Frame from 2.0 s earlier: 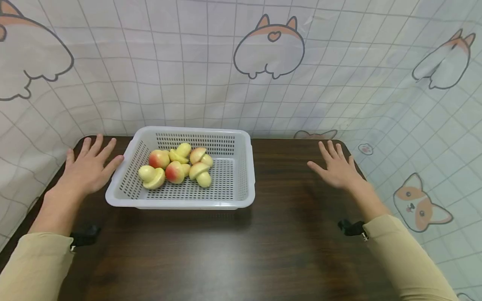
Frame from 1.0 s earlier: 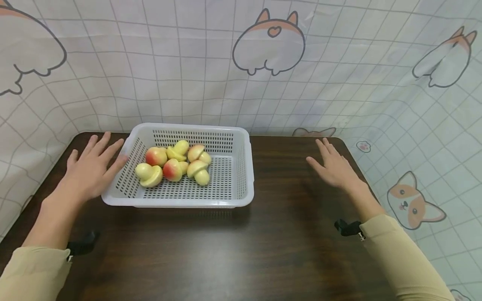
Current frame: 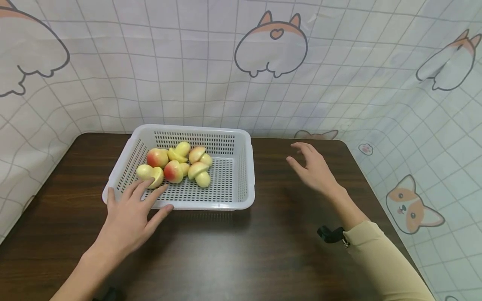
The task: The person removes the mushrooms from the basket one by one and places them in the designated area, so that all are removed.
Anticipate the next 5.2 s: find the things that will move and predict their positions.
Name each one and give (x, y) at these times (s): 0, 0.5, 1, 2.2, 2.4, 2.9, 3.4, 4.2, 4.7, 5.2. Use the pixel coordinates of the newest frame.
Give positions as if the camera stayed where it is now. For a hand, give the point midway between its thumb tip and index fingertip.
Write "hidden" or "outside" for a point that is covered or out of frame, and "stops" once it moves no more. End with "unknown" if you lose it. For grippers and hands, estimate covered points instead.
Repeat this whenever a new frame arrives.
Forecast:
right hand: (287, 152) (270, 152) (255, 149) (213, 160) (208, 162) (200, 166) (198, 169) (202, 175) (203, 176) (201, 171)

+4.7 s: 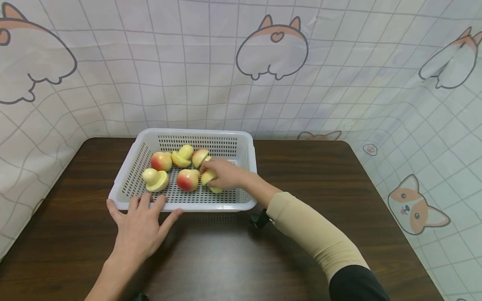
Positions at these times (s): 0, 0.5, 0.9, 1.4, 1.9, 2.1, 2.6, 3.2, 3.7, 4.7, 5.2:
yellow toy mushroom with reddish cap: (211, 180) (210, 176) (214, 169) (226, 163) (242, 160) (248, 160) (257, 161) (265, 166) (267, 168) (265, 166) (265, 165)
white plastic basket: (188, 171) (186, 172) (184, 175) (183, 176) (179, 178) (178, 178) (175, 180) stops
left hand: (175, 201) (174, 203) (171, 207) (170, 209) (166, 212) (165, 213) (162, 215) (160, 217) stops
right hand: (206, 178) (204, 173) (209, 166) (220, 159) (237, 155) (242, 154) (252, 156) (259, 160) (262, 161) (260, 159) (259, 158)

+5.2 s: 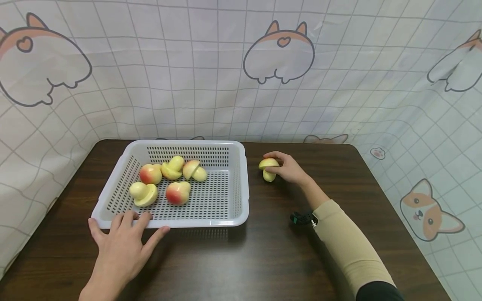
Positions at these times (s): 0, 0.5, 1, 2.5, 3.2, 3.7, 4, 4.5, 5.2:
right hand: (264, 162) (268, 162) (276, 155) (259, 140) (239, 144) (225, 150) (218, 154) (208, 162) (200, 166)

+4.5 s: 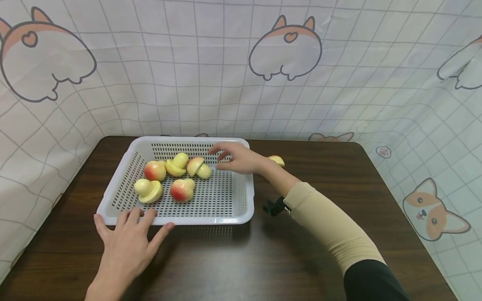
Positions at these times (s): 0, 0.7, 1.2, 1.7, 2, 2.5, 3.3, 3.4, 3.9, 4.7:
yellow toy mushroom with reddish cap: (198, 168) (198, 168) (198, 168) (199, 169) (202, 169) (205, 171) (211, 178) (211, 179) (208, 175) (224, 160)
right hand: (213, 159) (205, 164) (198, 167) (198, 170) (200, 171) (202, 171) (203, 178) (203, 178) (201, 173) (215, 156)

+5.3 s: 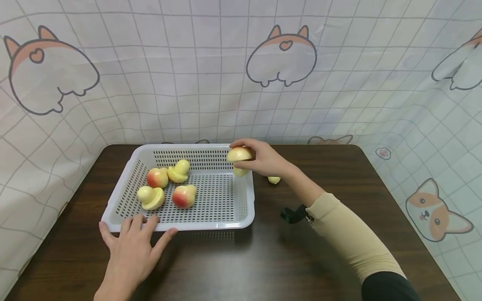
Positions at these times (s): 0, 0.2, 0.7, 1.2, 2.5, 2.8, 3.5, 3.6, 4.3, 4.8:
yellow toy mushroom with reddish cap: (240, 160) (243, 160) (252, 160) (258, 162) (280, 163) (284, 163) (291, 166) (293, 166) (298, 169) (298, 170)
right hand: (232, 157) (235, 156) (244, 157) (250, 158) (273, 158) (276, 158) (284, 160) (285, 161) (290, 163) (290, 164)

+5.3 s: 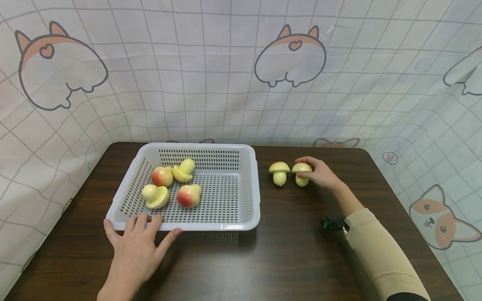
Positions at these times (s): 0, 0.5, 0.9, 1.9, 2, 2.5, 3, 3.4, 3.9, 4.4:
right hand: (294, 167) (293, 166) (294, 166) (301, 162) (302, 161) (299, 151) (287, 144) (275, 145) (260, 150) (247, 156)

